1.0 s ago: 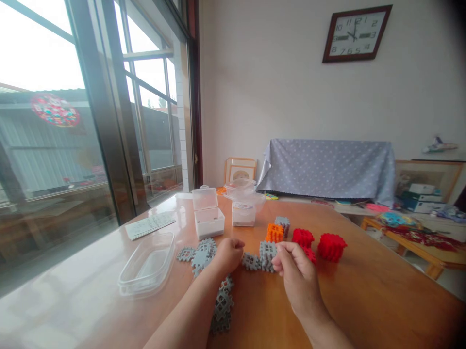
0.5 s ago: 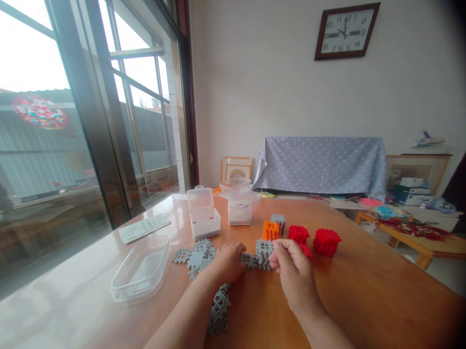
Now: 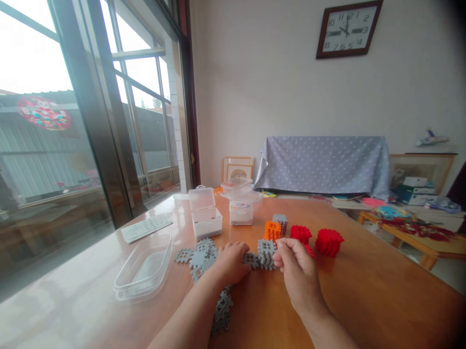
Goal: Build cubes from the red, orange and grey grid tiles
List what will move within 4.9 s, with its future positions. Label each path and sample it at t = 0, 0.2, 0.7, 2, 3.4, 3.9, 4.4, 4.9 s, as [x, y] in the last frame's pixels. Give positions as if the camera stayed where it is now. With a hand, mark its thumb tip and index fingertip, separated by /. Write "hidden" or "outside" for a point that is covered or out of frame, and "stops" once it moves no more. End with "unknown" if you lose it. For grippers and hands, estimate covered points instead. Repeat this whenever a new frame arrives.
grey grid tile: hidden hidden hidden hidden hidden [239, 240] [249, 246] [241, 246]
left hand: [246, 269]/[249, 255] [245, 267]/[248, 251] [248, 257]/[255, 248] [255, 254]/[258, 246] [224, 248]/[228, 247] [233, 239]/[235, 232] [245, 252]/[245, 240] [238, 250]/[234, 246]
right hand: [282, 244]/[278, 247] [287, 242]/[282, 245] [280, 246]/[275, 259] [280, 249]/[276, 259] [259, 260]/[262, 276] [258, 259]/[262, 275] [258, 255]/[259, 272] [267, 249]/[263, 259]

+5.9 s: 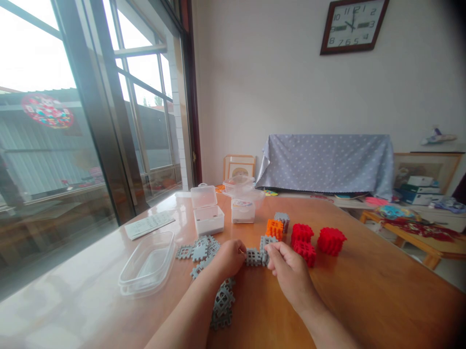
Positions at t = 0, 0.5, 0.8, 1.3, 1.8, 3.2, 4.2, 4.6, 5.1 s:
grey grid tile: [224, 300] [224, 300] [219, 300] [223, 297] [244, 255] [261, 243] [249, 251] stops
grey grid tile: [229, 281] [229, 281] [229, 281] [229, 281] [229, 281] [229, 281] [229, 281] [229, 281] [231, 270]
left hand: [243, 257]/[247, 256] [238, 246]/[242, 244] [237, 239]/[237, 241] [237, 238]/[238, 240] [238, 239]/[241, 238] [257, 257]/[251, 241] [243, 260]/[244, 248] [242, 255]/[245, 244] [232, 286]/[236, 266]
right hand: [271, 246]/[267, 257] [247, 273]/[247, 274] [229, 323]/[223, 292] [236, 310]/[235, 299] [254, 256]/[252, 269] [268, 248]/[268, 250] [284, 242]/[281, 244] [280, 243]/[276, 247] [264, 253]/[261, 259]

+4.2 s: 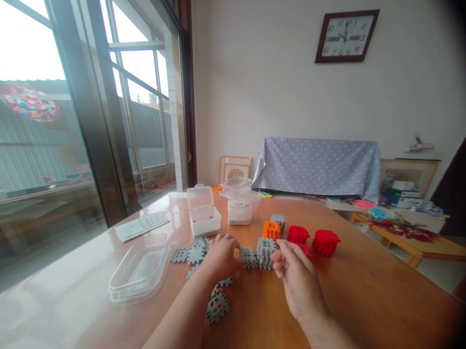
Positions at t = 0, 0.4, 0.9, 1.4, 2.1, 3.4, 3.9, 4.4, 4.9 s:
grey grid tile: [226, 281] [226, 281] [229, 272] [242, 255] [250, 256] [243, 251] [248, 253] stops
grey grid tile: [217, 308] [217, 308] [217, 308] [217, 308] [217, 308] [217, 308] [217, 308] [213, 307] [233, 277]
left hand: [241, 262]/[241, 250] [240, 257]/[243, 247] [229, 289]/[233, 268] [244, 265]/[248, 248] [255, 271]/[260, 243] [239, 262]/[238, 247] [246, 264]/[244, 245] [234, 240]/[233, 230] [237, 236]/[238, 232]
right hand: [283, 244]/[279, 246] [279, 245]/[275, 249] [264, 255]/[260, 261] [253, 261]/[256, 277] [261, 254]/[261, 268] [277, 246]/[271, 252] [276, 248]/[269, 250] [229, 328]/[214, 304] [244, 273]/[242, 288]

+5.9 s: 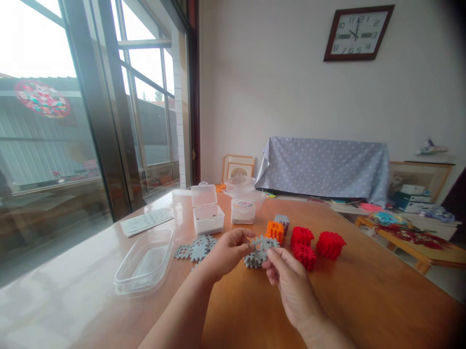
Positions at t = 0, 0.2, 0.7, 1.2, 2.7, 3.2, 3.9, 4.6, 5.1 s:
grey grid tile: [261, 245] [267, 242] [260, 238] [249, 248] stops
grey grid tile: hidden hidden hidden hidden [227, 253] [238, 252] stops
solid grey toothed tile: hidden hidden hidden hidden [227, 272] [227, 272] [227, 272] [228, 273] [237, 276]
solid grey toothed tile: hidden hidden hidden hidden hidden hidden [227, 254] [225, 242] [221, 252]
left hand: [254, 247]/[255, 241] [262, 257]/[256, 239] [255, 250]/[251, 235] [244, 258]/[242, 246] [214, 243]/[211, 243] [208, 244]/[211, 241] [224, 267]/[227, 255] [229, 231]/[229, 237] [230, 234]/[230, 240]
right hand: [271, 251]/[267, 255] [276, 248]/[271, 252] [281, 246]/[275, 250] [286, 245]/[279, 249] [278, 250]/[270, 255] [276, 250]/[268, 257] [252, 269]/[254, 283] [228, 285]/[234, 270] [237, 286]/[242, 278]

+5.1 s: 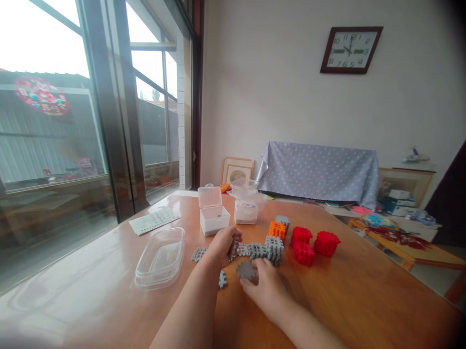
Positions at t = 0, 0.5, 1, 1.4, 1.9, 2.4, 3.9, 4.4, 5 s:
solid grey toothed tile: [246, 270] [266, 251] [264, 254] [264, 250] [284, 212] stops
solid grey toothed tile: [233, 248] [243, 263] [242, 262] [243, 259] [241, 249] [240, 248] [251, 235] [251, 237] [280, 207]
left hand: [241, 231]/[240, 237] [263, 251]/[259, 253] [262, 250]/[259, 252] [263, 241]/[258, 249] [254, 226]/[253, 231] [254, 227]/[252, 232] [248, 224]/[250, 228] [253, 232]/[251, 232] [247, 223]/[245, 226]
right hand: [247, 279]/[252, 271] [276, 264]/[276, 253] [282, 263]/[274, 262] [282, 258]/[278, 261] [296, 219]/[293, 221] [289, 216]/[289, 216] [257, 236]/[260, 247] [264, 244]/[260, 246] [289, 214]/[288, 215]

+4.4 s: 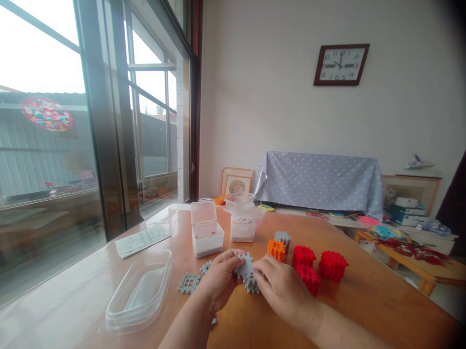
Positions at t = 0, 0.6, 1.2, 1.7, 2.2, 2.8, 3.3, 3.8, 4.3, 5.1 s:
grey grid tile: [241, 276] [241, 276] [241, 276] [241, 276] [241, 276] [241, 276] [237, 277] [232, 254] [264, 267] [254, 259]
solid grey toothed tile: [244, 265] [277, 225] [282, 233] stops
left hand: [245, 259]/[245, 257] [239, 247]/[238, 249] [240, 248]/[238, 250] [230, 249]/[227, 247] [223, 264]/[224, 259] [235, 284]/[240, 276] [235, 285]/[236, 278] [231, 257]/[230, 264] [257, 264]/[257, 271] [251, 272]/[247, 256]
right hand: [259, 274]/[254, 276] [288, 233]/[286, 234] [293, 236]/[291, 235] [288, 249]/[289, 258] [282, 283]/[290, 302] [288, 281]/[290, 300] [289, 282]/[292, 300] [287, 283]/[292, 303] [282, 281]/[278, 297] [294, 269]/[283, 276]

